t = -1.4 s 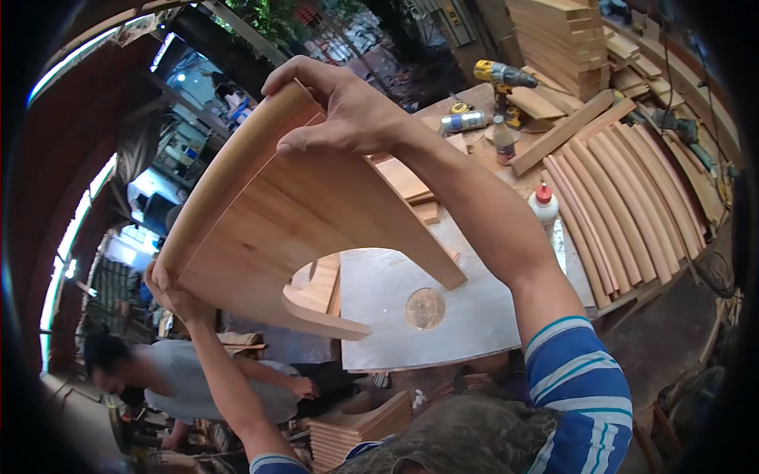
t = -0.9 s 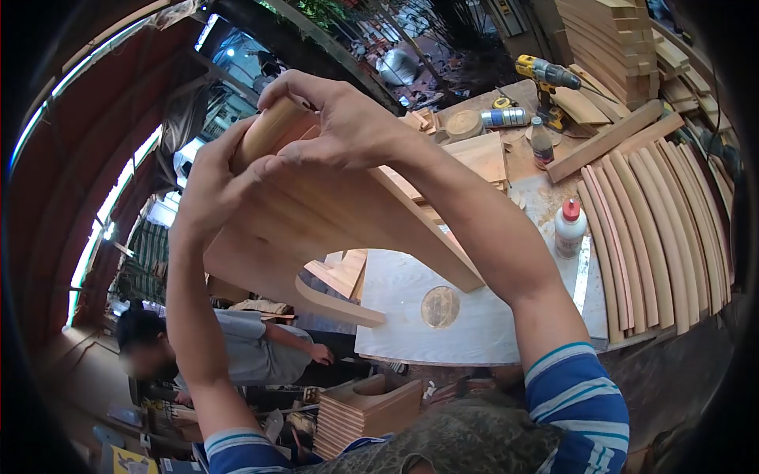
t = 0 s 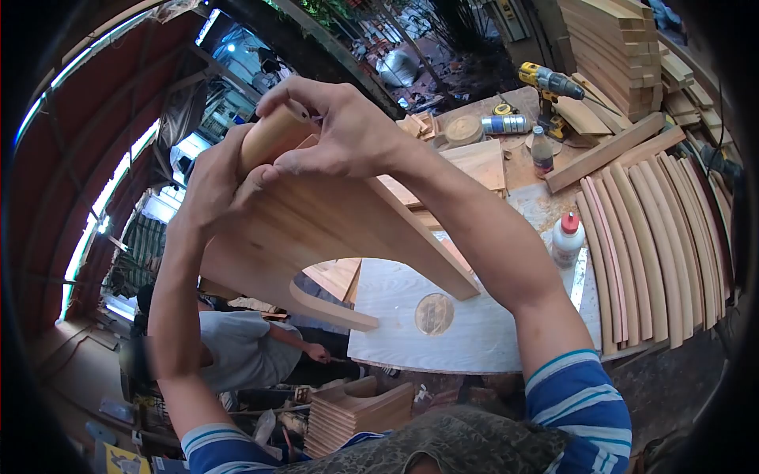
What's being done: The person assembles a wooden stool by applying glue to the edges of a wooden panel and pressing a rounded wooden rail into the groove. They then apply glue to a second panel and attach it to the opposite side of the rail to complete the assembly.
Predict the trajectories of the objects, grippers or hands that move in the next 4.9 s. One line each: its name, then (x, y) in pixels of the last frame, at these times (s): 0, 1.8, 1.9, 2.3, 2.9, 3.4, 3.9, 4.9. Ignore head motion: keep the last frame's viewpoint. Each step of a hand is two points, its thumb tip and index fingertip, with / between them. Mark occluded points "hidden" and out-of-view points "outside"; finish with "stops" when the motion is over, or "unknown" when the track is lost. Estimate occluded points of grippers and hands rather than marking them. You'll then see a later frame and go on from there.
wooden stool panel with arched cutout: (306, 223) (271, 238) (272, 237) (278, 233) (258, 238) (292, 224) (312, 215) (286, 241)
rounded wooden rail: (240, 160) (227, 188) (226, 186) (230, 188) (221, 193) (231, 181) (249, 164) (225, 191)
left hand: (280, 169)/(263, 126) (246, 224)/(215, 187) (246, 223)/(213, 187) (244, 227)/(214, 196) (248, 213)/(217, 184) (240, 215)/(214, 193) (242, 205)/(218, 191) (240, 235)/(205, 189)
right hand: (276, 174)/(268, 118) (189, 143)/(250, 140) (186, 138)/(248, 139) (191, 152)/(235, 126) (182, 196)/(198, 163) (668, 367)/(659, 362) unknown

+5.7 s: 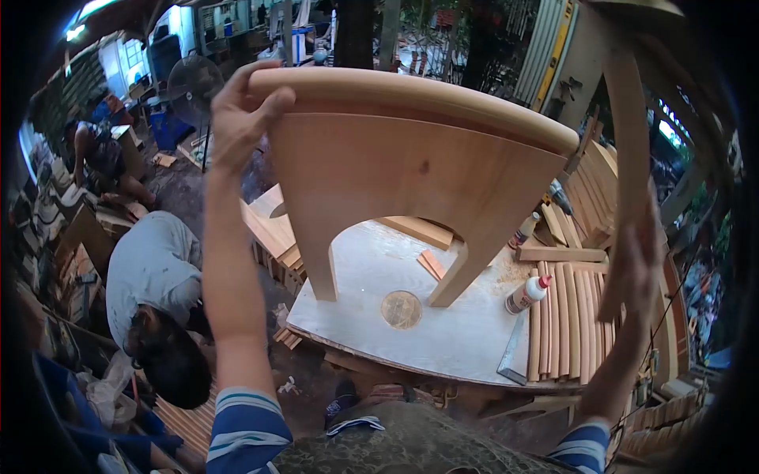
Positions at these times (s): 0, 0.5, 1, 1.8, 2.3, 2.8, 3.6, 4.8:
wooden stool panel with arched cutout: (397, 175) (374, 171) (371, 164) (423, 173) (371, 184) (326, 175) (412, 169) (500, 199)
rounded wooden rail: (421, 95) (393, 94) (393, 92) (424, 105) (401, 99) (340, 97) (422, 100) (504, 112)
long rectangular wooden block: (631, 178) (381, 55) (375, 56) (417, 70) (440, 32) (442, 11) (622, 172) (556, 200)
left hand: (287, 92)/(282, 65) (281, 75)/(292, 72) (287, 77)/(298, 73) (283, 91)/(300, 86) (303, 130)/(283, 93) (303, 133)/(264, 94) (302, 130)/(261, 74) (524, 179)/(507, 117)
right hand: (631, 223)/(643, 184) (367, 40)/(359, 21) (363, 53)/(356, 30) (390, 71)/(380, 45) (437, 38)/(412, 3) (417, 20)/outside (637, 143)/(650, 111) (570, 229)/(578, 200)

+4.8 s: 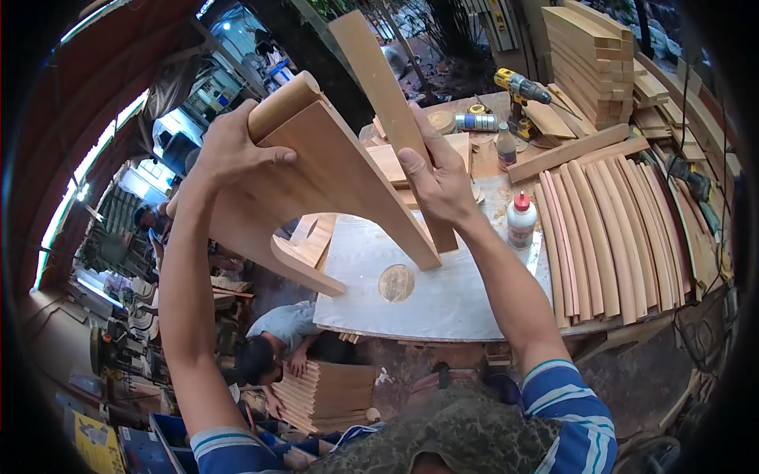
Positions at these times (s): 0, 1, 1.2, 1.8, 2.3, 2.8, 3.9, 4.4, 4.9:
wooden stool panel with arched cutout: (296, 184) (296, 180) (290, 184) (298, 176) (309, 176) (288, 183) (252, 198) stops
rounded wooden rail: (225, 142) (230, 137) (229, 136) (241, 133) (243, 134) (219, 152) (218, 156) stops
long rectangular wooden block: (397, 124) (416, 129) (449, 154) (459, 263) (452, 276) (455, 274) (159, 159) (254, 112) (127, 138)
left hand: (295, 157)/(265, 118) (293, 154)/(266, 117) (293, 152)/(264, 114) (290, 124)/(265, 110) (286, 119)/(258, 102) (253, 178)/(230, 140) (231, 175)/(220, 151) (231, 177)/(218, 152) (235, 189)/(200, 153)
right hand: (403, 153)/(413, 107) (414, 151)/(436, 107) (412, 193)/(447, 137) (457, 286)/(473, 254) (461, 306)/(469, 283) (461, 305)/(469, 292) (144, 184)/(178, 100) (227, 121)/(236, 68) (121, 163)/(147, 106)

